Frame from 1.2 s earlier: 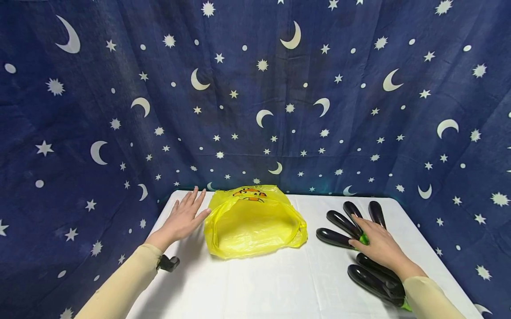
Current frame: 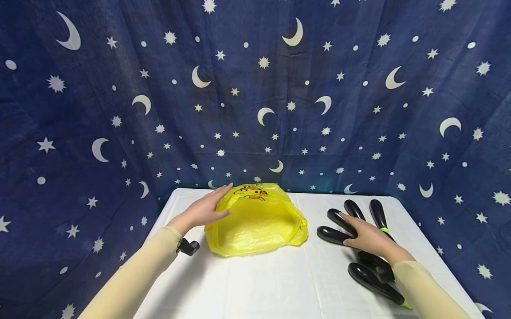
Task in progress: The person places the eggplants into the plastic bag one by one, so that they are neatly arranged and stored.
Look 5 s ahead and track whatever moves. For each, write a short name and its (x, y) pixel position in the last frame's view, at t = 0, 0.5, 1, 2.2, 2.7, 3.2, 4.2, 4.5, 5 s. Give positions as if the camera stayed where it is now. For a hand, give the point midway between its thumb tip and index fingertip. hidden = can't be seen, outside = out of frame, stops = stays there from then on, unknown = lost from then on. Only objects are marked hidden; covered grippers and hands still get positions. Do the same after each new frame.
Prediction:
dark purple eggplant: (337, 237) (337, 237) (337, 237) (326, 235) stops
left hand: (233, 199) (242, 198) (244, 198) (234, 200) stops
right hand: (344, 228) (343, 230) (343, 233) (331, 235) stops

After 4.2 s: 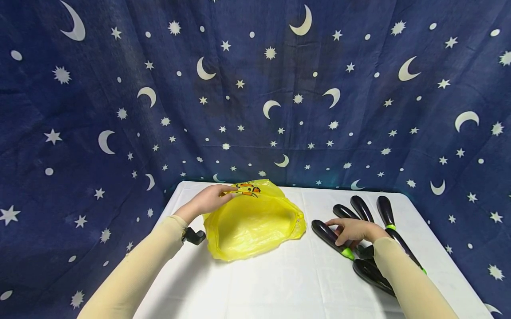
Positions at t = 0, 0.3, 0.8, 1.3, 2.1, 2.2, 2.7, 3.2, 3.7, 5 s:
dark purple eggplant: (331, 237) (330, 237) (331, 234) (316, 226) (269, 233) (263, 231) (242, 227) (239, 227) (236, 226) (234, 226)
left hand: (237, 194) (238, 195) (238, 194) (239, 194) (241, 194) (241, 194) (239, 199) (238, 202) stops
right hand: (334, 237) (334, 237) (333, 233) (320, 223) (272, 231) (265, 229) (244, 224) (239, 224) (236, 222) (231, 221)

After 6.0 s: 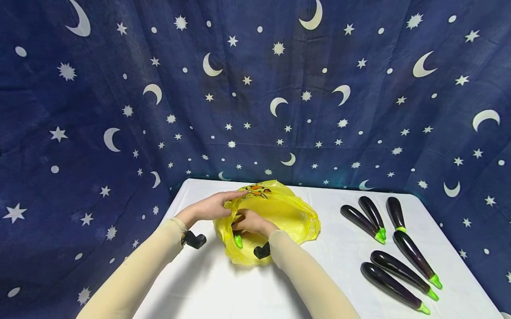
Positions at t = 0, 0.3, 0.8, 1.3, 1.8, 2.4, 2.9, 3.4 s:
right hand: (233, 224) (241, 220) (270, 233) (312, 230) (354, 222) (390, 226) (406, 234) (415, 242)

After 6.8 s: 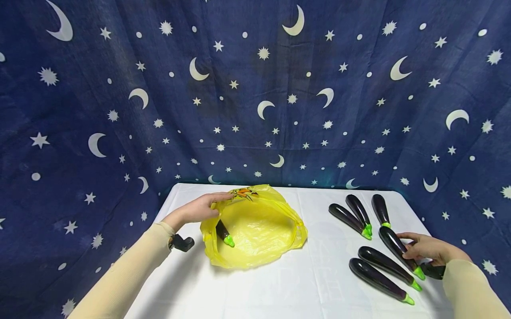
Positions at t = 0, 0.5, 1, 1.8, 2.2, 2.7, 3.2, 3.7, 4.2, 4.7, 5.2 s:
dark purple eggplant: hidden hidden hidden (373, 220) (348, 219) (317, 224) (295, 228) (274, 232) (255, 232) (244, 231) (237, 225)

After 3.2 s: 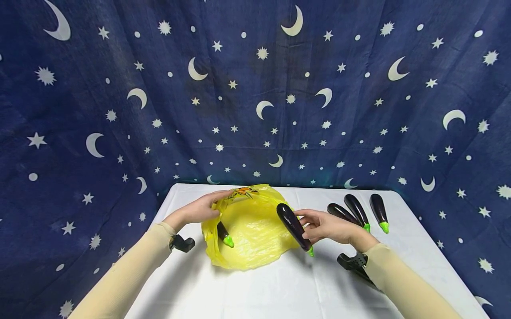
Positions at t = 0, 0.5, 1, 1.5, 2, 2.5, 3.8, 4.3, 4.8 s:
dark purple eggplant: (295, 228) (273, 231) (254, 232) (243, 231) (236, 225) (233, 223) (229, 227) stops
right hand: (300, 226) (277, 230) (258, 230) (246, 229) (237, 223) (233, 219) (229, 223) stops

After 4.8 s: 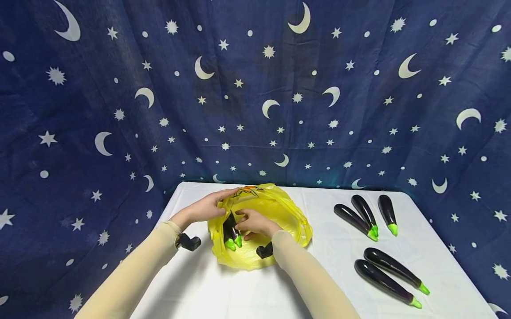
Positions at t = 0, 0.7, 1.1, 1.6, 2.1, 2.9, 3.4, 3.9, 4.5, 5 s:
right hand: (236, 222) (245, 225) (255, 230) (272, 227) (304, 223) (344, 220) (356, 231) (373, 245) (388, 255) (396, 262)

